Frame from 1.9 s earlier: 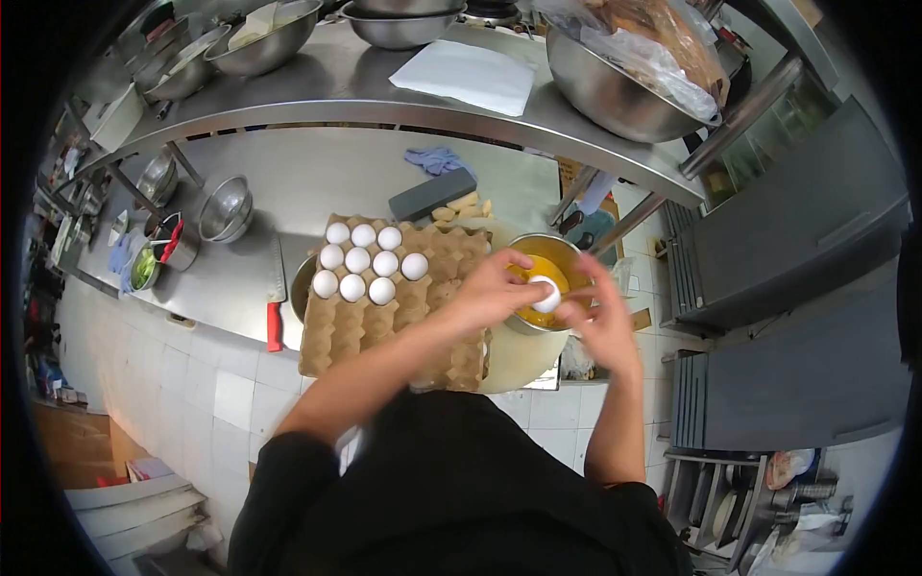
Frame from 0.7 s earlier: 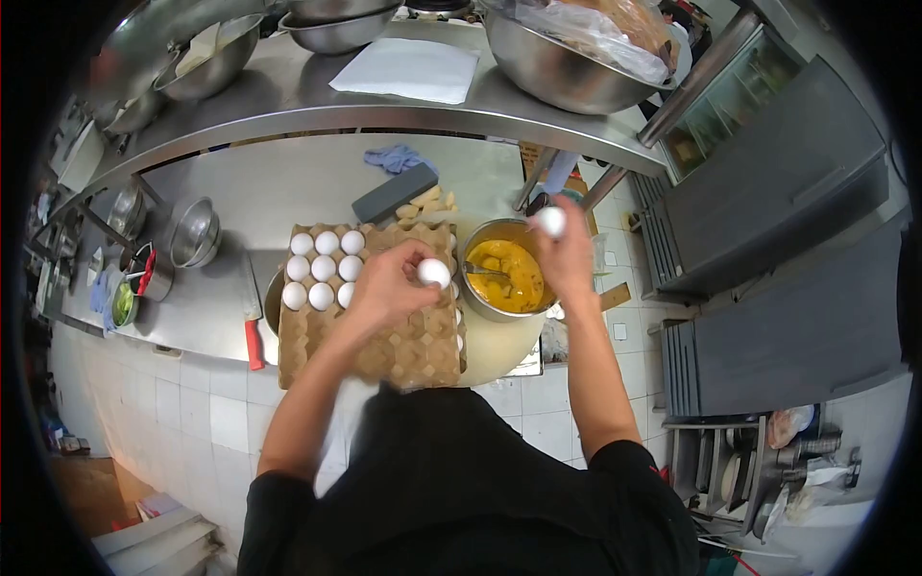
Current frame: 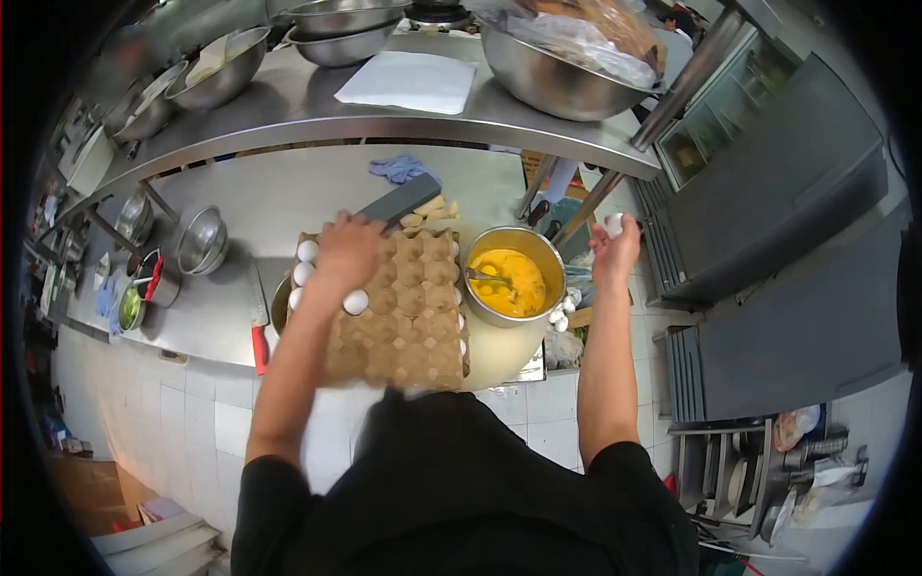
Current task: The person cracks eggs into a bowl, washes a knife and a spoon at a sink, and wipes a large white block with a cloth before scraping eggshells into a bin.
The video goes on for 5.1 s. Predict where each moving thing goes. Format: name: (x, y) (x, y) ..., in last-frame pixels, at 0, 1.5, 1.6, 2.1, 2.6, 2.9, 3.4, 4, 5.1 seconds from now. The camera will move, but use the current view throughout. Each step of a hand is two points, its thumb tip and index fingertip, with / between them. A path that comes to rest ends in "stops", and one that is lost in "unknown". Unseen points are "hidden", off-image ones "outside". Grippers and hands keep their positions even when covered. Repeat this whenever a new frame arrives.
white egg: hidden (499, 295) (508, 305) (606, 232) (511, 246) (609, 249) hidden hidden hidden
white egg: (355, 274) (355, 274) (355, 274) (371, 269) (389, 262) (445, 289) (605, 229) (565, 242) hidden
white egg: (354, 301) (354, 301) (354, 301) (354, 301) (354, 301) (354, 301) (357, 294) (361, 284) (608, 225)
left hand: (366, 245)/(377, 222) (499, 291)/(490, 266) (505, 292)/(497, 267) (364, 274)/(350, 270) (389, 264)/(378, 250) (440, 281)/(434, 269) (428, 296)/(416, 258) (358, 295)/(361, 270) (400, 295)/(398, 256)
right hand: (623, 213)/(623, 207) (535, 291)/(554, 251) (500, 305)/(507, 262) (611, 221)/(604, 213) (502, 249)/(514, 235) (591, 245)/(614, 228) (594, 224)/(603, 209) (548, 240)/(550, 235) (605, 216)/(609, 203)

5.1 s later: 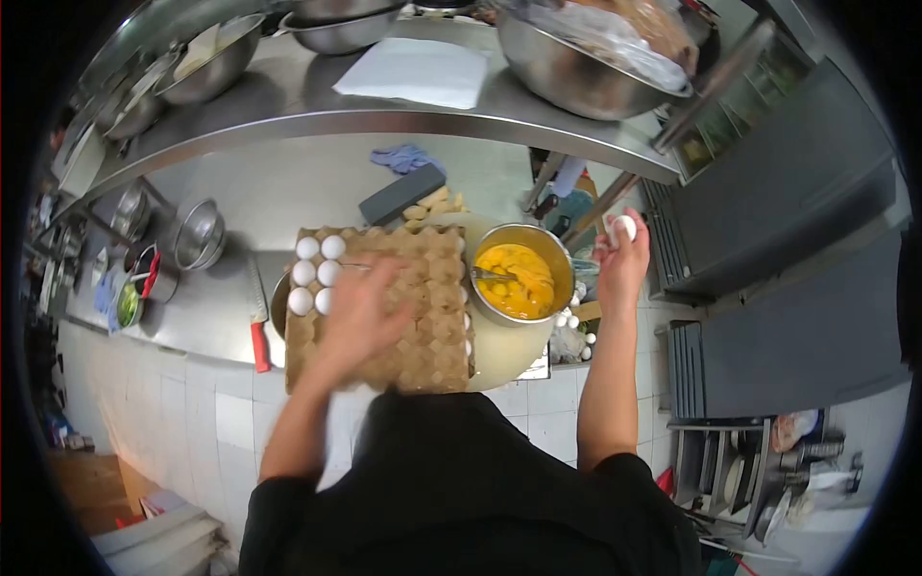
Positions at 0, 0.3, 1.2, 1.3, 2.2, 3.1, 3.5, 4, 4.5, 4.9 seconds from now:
white egg: (326, 301) (326, 301) (469, 312) (491, 315) (568, 254) hidden hidden hidden hidden hidden
white egg: (329, 272) (329, 272) (329, 272) (329, 272) hidden (504, 293) (641, 225) (595, 241) (626, 239) hidden
white egg: (333, 248) (333, 248) (333, 248) (333, 248) (333, 248) (333, 248) (333, 248) (382, 260) (447, 278) (525, 303)
left hand: (405, 300)/(403, 260) (323, 310)/(336, 281) (469, 325)/(464, 288) (491, 322)/(484, 285) (316, 284)/(311, 264) (496, 300)/(494, 276) (374, 249)/(360, 221) (325, 259)/(325, 244) (446, 281)/(439, 253) (520, 306)/(507, 273)
right hand: (620, 218)/(623, 204) (619, 220)/(614, 210) (602, 286)/(627, 251) (564, 297)/(588, 252) (545, 251)/(546, 239) (569, 281)/(595, 241) (648, 214)/(646, 208) (578, 240)/(572, 227) (590, 228)/(615, 211) (507, 312)/(506, 270)

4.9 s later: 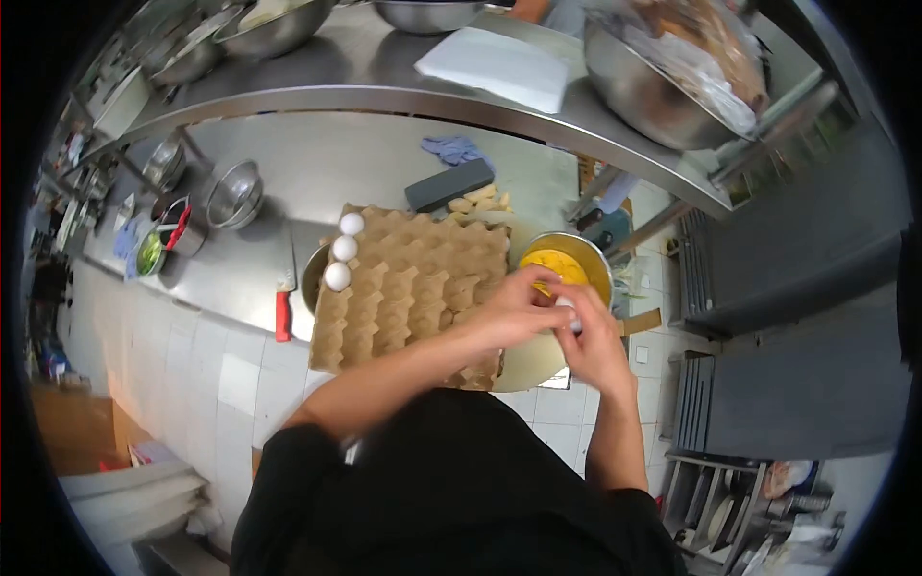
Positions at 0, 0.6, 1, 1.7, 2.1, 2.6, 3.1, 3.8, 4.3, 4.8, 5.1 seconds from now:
white egg: (569, 312) (652, 268) (570, 248) hidden hidden hidden hidden hidden hidden hidden hidden
white egg: (351, 223) (355, 220) (437, 248) (627, 267) (669, 255) (567, 255) (561, 251) hidden hidden hidden hidden
white egg: (344, 248) (344, 248) (344, 248) (344, 248) (345, 242) (413, 257) (480, 297) (522, 321) (670, 252) (612, 258) (574, 256)
white egg: (337, 275) (337, 275) (337, 275) (337, 275) (337, 275) (337, 275) (337, 275) (337, 275) (339, 267) (341, 259) (414, 275)
left hand: (566, 315)/(555, 280) (363, 220)/(347, 210) (443, 245)/(436, 235) (513, 287)/(494, 257) (357, 246)/(338, 234) (423, 259)/(407, 243) (489, 301)/(478, 283) (529, 317)/(515, 291) (365, 261)/(344, 233) (352, 260)/(335, 244) (420, 266)/(409, 256)
right hand: (553, 319)/(559, 277) (669, 254)/(659, 244) (565, 244)/(582, 229) (616, 270)/(630, 239) (680, 247)/(672, 236) (554, 254)/(568, 247) (549, 252)/(563, 247) (624, 309)/(650, 288) (687, 244)/(684, 240) (602, 247)/(601, 250) (563, 256)/(578, 247)

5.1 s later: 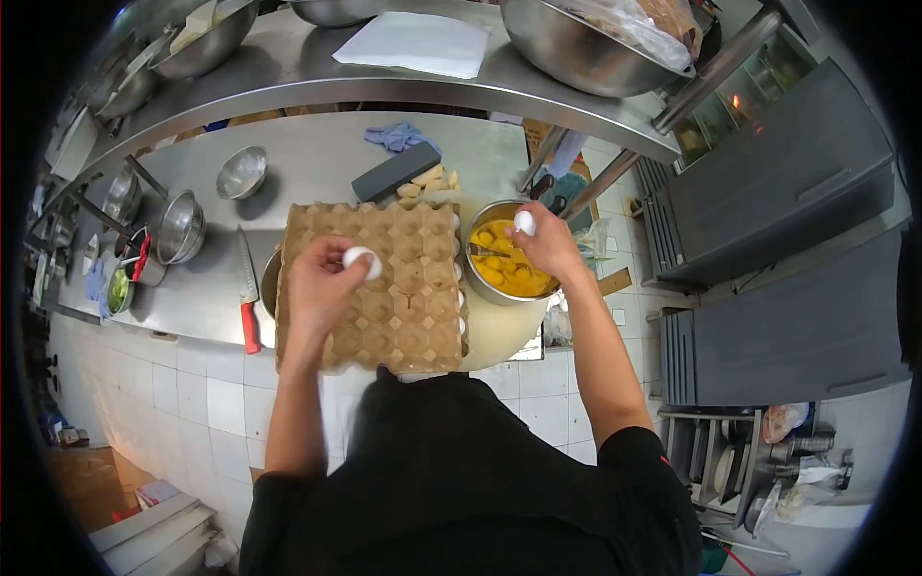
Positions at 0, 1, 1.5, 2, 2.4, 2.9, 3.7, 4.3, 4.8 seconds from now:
white egg: (524, 223) (512, 209) (520, 213) (532, 212) (555, 209) (600, 276) hidden hidden hidden
white egg: (362, 264) (434, 298) (442, 300) (423, 279) (419, 279) (415, 280) (613, 214) (579, 234) (538, 230)
brown cardboard egg tray: (372, 284) (372, 284) (372, 284) (372, 284) (372, 284) (372, 284) (372, 284) (357, 284) (216, 303)
left hand: (364, 253)/(353, 245) (442, 293)/(432, 280) (449, 294)/(439, 282) (431, 278)/(422, 260) (428, 271)/(421, 252) (408, 289)/(416, 268) (433, 274)/(417, 248) (264, 295)/(265, 298) (183, 372)/(191, 375)
right hand: (512, 224)/(527, 213) (496, 217)/(516, 206) (510, 224)/(524, 205) (519, 222)/(531, 205) (532, 217)/(544, 197) (587, 275)/(610, 256) (613, 211)/(619, 194) (564, 227)/(568, 211) (522, 224)/(529, 225)

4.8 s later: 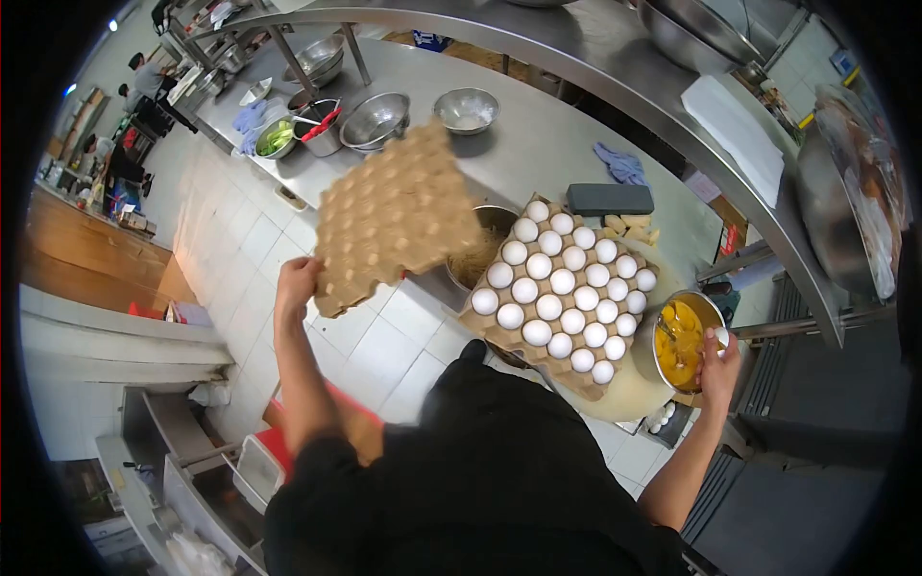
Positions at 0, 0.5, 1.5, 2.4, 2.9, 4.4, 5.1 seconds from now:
brown cardboard egg tray: (395, 216) (377, 197) (407, 186) stops
white egg: (486, 301) (486, 301) (539, 320) (724, 336) (735, 307) hidden hidden
white egg: (500, 275) (500, 275) (500, 275) (508, 259) (598, 325) (711, 318) hidden
white egg: (514, 252) (514, 252) (514, 252) (514, 252) (514, 252) (534, 242) (663, 356)
left hand: (320, 256)/(325, 262) (336, 231)/(337, 245) (569, 339)/(568, 309) (520, 279)/(526, 250) (609, 339)/(618, 313) (538, 259)/(544, 231) (666, 368)/(674, 343)
right hand: (710, 327)/(711, 328) (724, 330)/(729, 323) (560, 351)/(570, 309) (732, 329)/(726, 332) (736, 309)/(762, 300) (710, 314)/(716, 314) (728, 386)/(761, 369)

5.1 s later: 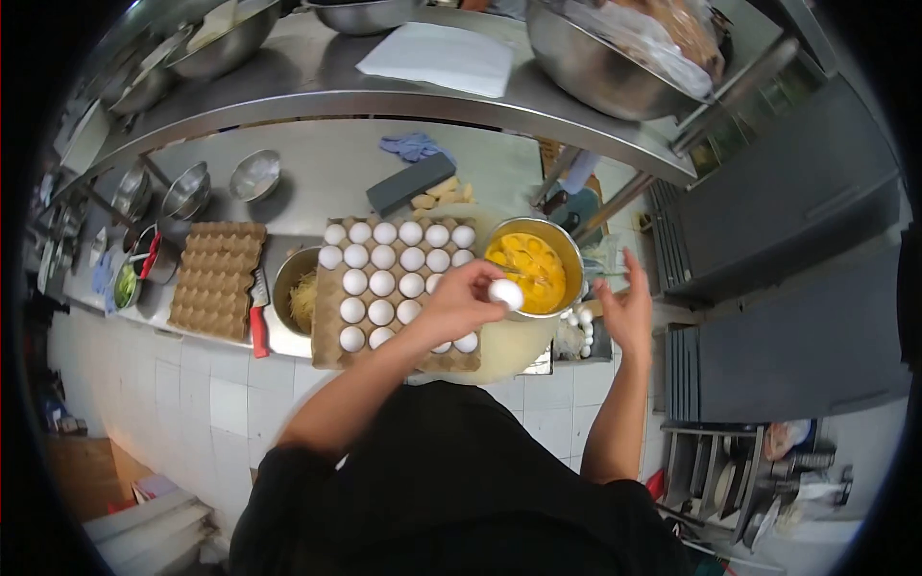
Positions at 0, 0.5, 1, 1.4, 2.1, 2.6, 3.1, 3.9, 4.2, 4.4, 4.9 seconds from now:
white egg: (506, 295) (617, 228) (573, 242) (606, 220) hidden hidden hidden hidden hidden hidden hidden
white egg: (330, 256) (330, 256) (330, 255) (351, 251) (629, 238) (597, 246) (596, 212) hidden hidden hidden hidden
white egg: (334, 233) (334, 233) (334, 233) (334, 233) (337, 233) (338, 232) (431, 243) (600, 235) (607, 247) (561, 242) (630, 254)
white egg: (360, 232) (360, 232) (360, 232) (360, 232) (360, 232) (360, 232) (360, 232) (360, 232) (363, 227) (359, 219) (477, 266)
left hand: (506, 306)/(503, 278) (340, 260)/(336, 224) (327, 263)/(329, 240) (348, 256)/(342, 238) (387, 247)/(379, 213) (338, 240)/(342, 217) (430, 246)/(427, 223) (366, 225)/(355, 203) (370, 231)/(358, 216) (369, 221)/(352, 210) (468, 262)/(470, 249)
right hand: (596, 282)/(623, 248) (629, 219)/(626, 213) (556, 239)/(557, 237) (590, 211)/(608, 195) (628, 216)/(624, 209) (606, 234)/(598, 221) (578, 206)/(599, 187) (620, 223)/(615, 216) (616, 235)/(605, 227) (546, 237)/(547, 236) (632, 249)/(657, 231)

